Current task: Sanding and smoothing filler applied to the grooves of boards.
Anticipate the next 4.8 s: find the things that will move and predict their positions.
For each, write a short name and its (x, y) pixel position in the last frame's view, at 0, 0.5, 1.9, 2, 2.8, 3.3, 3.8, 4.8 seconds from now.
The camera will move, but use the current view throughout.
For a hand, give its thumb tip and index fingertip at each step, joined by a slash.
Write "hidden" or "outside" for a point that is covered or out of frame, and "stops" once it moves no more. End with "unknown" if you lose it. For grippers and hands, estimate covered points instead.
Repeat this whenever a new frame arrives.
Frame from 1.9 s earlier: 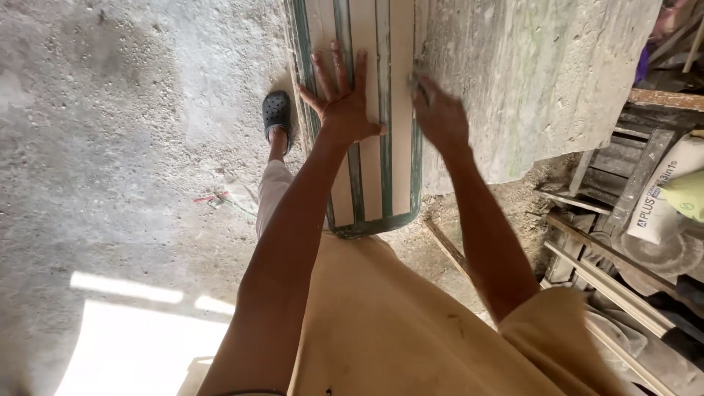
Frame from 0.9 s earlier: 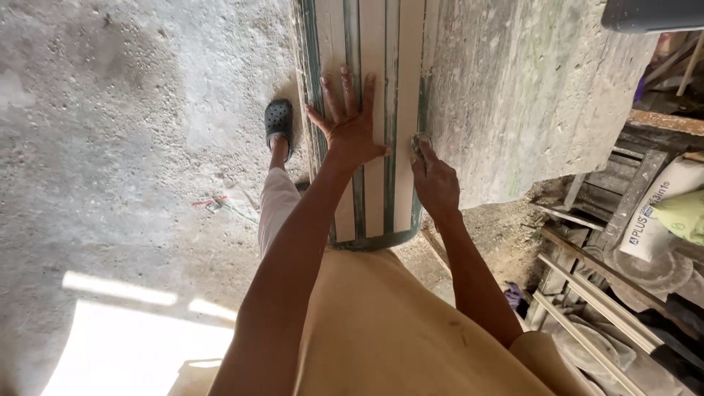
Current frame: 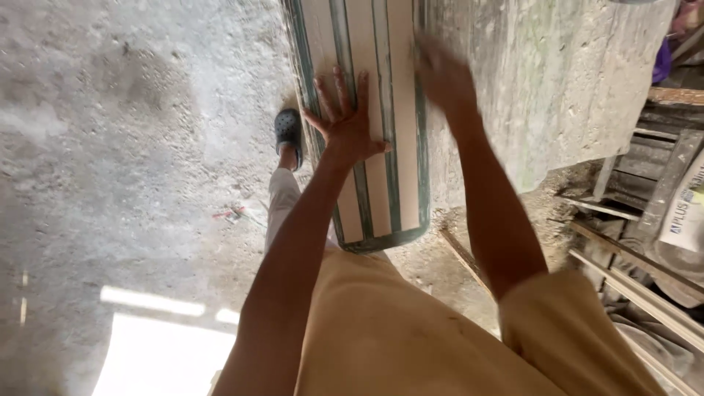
small folded piece of sandpaper: (420, 44) (430, 4) outside outside (423, 4) (418, 9) outside outside
left hand: (395, 151)/(363, 72) (391, 140)/(360, 63) outside outside outside outside outside outside
right hand: (428, 62)/(431, 42) (424, 30)/(430, 14) outside outside (416, 8)/outside (412, 32)/(422, 21) outside outside

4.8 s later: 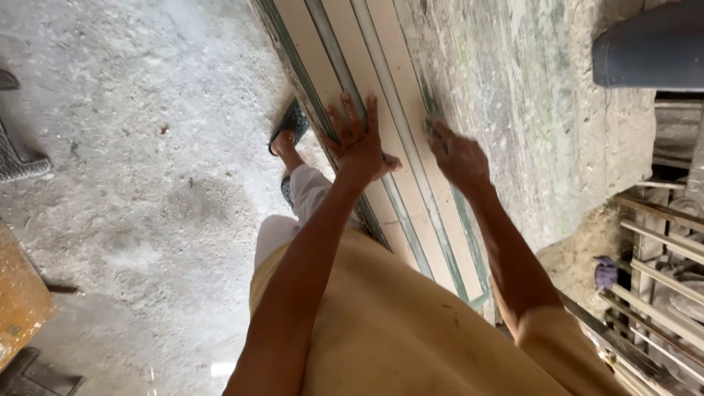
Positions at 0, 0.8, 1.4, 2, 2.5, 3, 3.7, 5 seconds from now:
small folded piece of sandpaper: (431, 125) (408, 39) (434, 105) (422, 56) (402, 15) (414, 47) (469, 141) (444, 230)
left hand: (406, 167)/(370, 94) (404, 165)/(369, 92) (407, 165)/(371, 92) (403, 166)/(368, 92) (405, 159)/(369, 87) (400, 164)/(372, 92) (399, 165)/(371, 92) (408, 193)/(389, 136)
right hand: (431, 132)/(435, 114) (413, 54)/(412, 44) (432, 88)/(430, 71) (419, 60)/(417, 41) (408, 42)/(410, 20) (415, 63)/(419, 45) (467, 157)/(472, 140) (448, 252)/(447, 244)

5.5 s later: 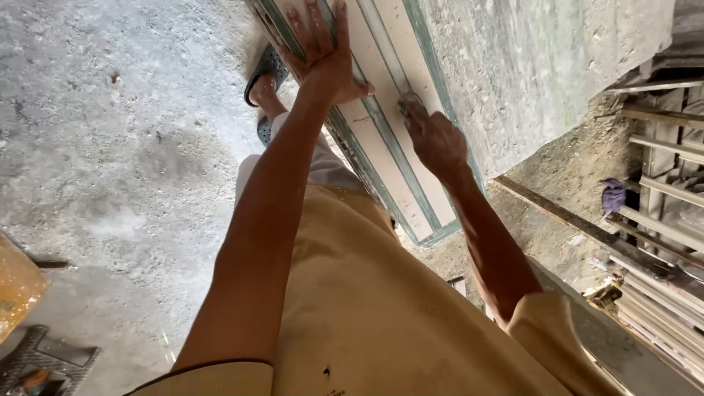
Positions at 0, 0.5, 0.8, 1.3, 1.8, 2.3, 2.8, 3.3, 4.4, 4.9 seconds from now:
small folded piece of sandpaper: (408, 103) (409, 103) (409, 93) (387, 45) (395, 74) (390, 60) outside outside outside outside
left hand: (372, 89)/(335, 5) (372, 95)/(333, 8) (375, 93)/(335, 5) (376, 91)/(335, 4) (375, 95)/(335, 9) (376, 95)/(337, 9) (375, 96)/(330, 8) (379, 95)/(327, 9) (377, 98)/(329, 14) (372, 96)/(323, 12)
right hand: (413, 127)/(412, 110) (416, 126)/(417, 113) (415, 110)/(415, 95) (388, 59)/(387, 40) (399, 95)/(400, 71) (392, 87)/(392, 62) outside outside outside outside

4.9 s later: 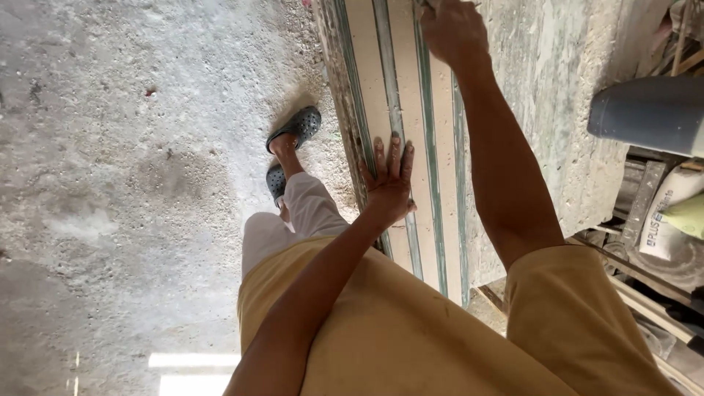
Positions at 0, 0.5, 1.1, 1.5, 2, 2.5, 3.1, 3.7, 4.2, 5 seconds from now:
small folded piece of sandpaper: (425, 4) (424, 0) (455, 258) (451, 276) (429, 285) (433, 298) (414, 238) (411, 189) (413, 181) (410, 215)
left hand: (418, 210)/(407, 147) (415, 212)/(408, 150) (415, 211)/(413, 147) (408, 211)/(414, 148) (409, 204)/(417, 145) (414, 185)/(414, 142) (415, 176)/(411, 137) (412, 178)/(404, 145) (375, 137)/(359, 98) (375, 156)/(363, 103)
right hand: (426, 26)/(425, 12) (423, 7)/outside (456, 266)/(453, 253) (446, 284)/(447, 267) (423, 291)/(425, 275) (426, 302)/(428, 283) (408, 250)/(412, 232) (402, 208)/(407, 196) (409, 207)/(413, 194) (404, 224)/(408, 203)

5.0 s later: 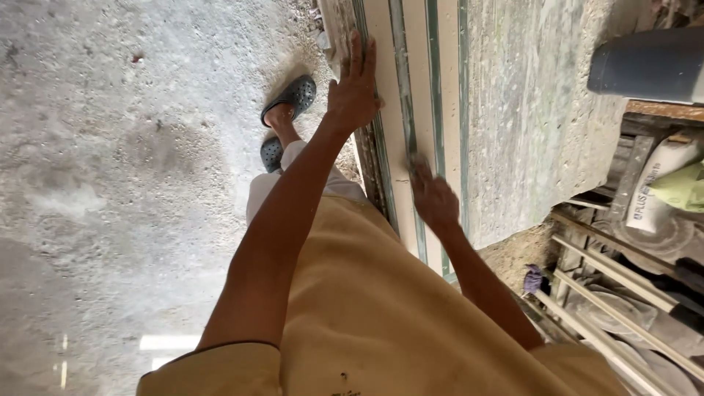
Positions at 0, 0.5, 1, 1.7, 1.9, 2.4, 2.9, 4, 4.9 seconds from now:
small folded piece of sandpaper: (417, 164) (413, 152) (409, 108) outside (410, 99) (407, 92) (403, 32) outside outside
left hand: (382, 103)/(371, 41) (384, 106)/(373, 41) (381, 113)/(372, 44) (380, 113)/(373, 45) (382, 114)/(373, 45) (383, 117)/(374, 46) (383, 116)/(374, 46) (383, 117)/(373, 49) (416, 38)/outside
right hand: (411, 173)/(415, 152) (408, 162)/(412, 140) (407, 114)/(411, 101) (396, 11)/(398, 8) (405, 100)/(409, 78) (403, 94)/(406, 67) (397, 37)/(405, 8) outside outside

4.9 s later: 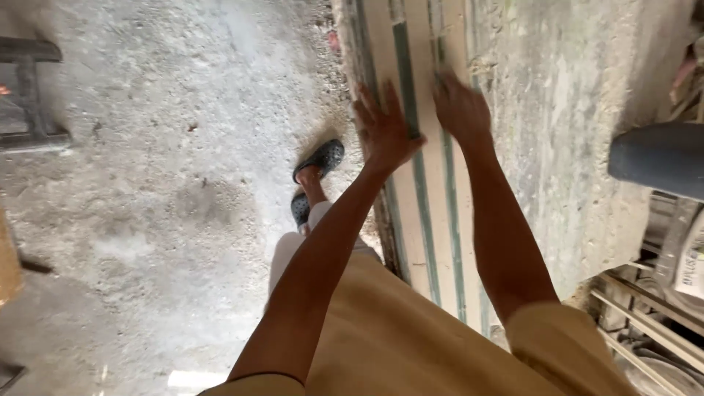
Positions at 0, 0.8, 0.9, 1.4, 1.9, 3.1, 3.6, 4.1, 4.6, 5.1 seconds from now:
small folded piece of sandpaper: (443, 77) (447, 97) (447, 97) (448, 82) (482, 155) (471, 13) (471, 9) (474, 6) (486, 15) (493, 39)
right hand: (435, 84)/(439, 68) (442, 99)/(444, 85) (441, 86)/(444, 72) (445, 87)/(444, 74) (477, 153)/(476, 137) (472, 24)/(469, 14) (476, 29)/(472, 14) (476, 21)/(474, 15) (489, 32)/(488, 27) (491, 74)/(482, 72)

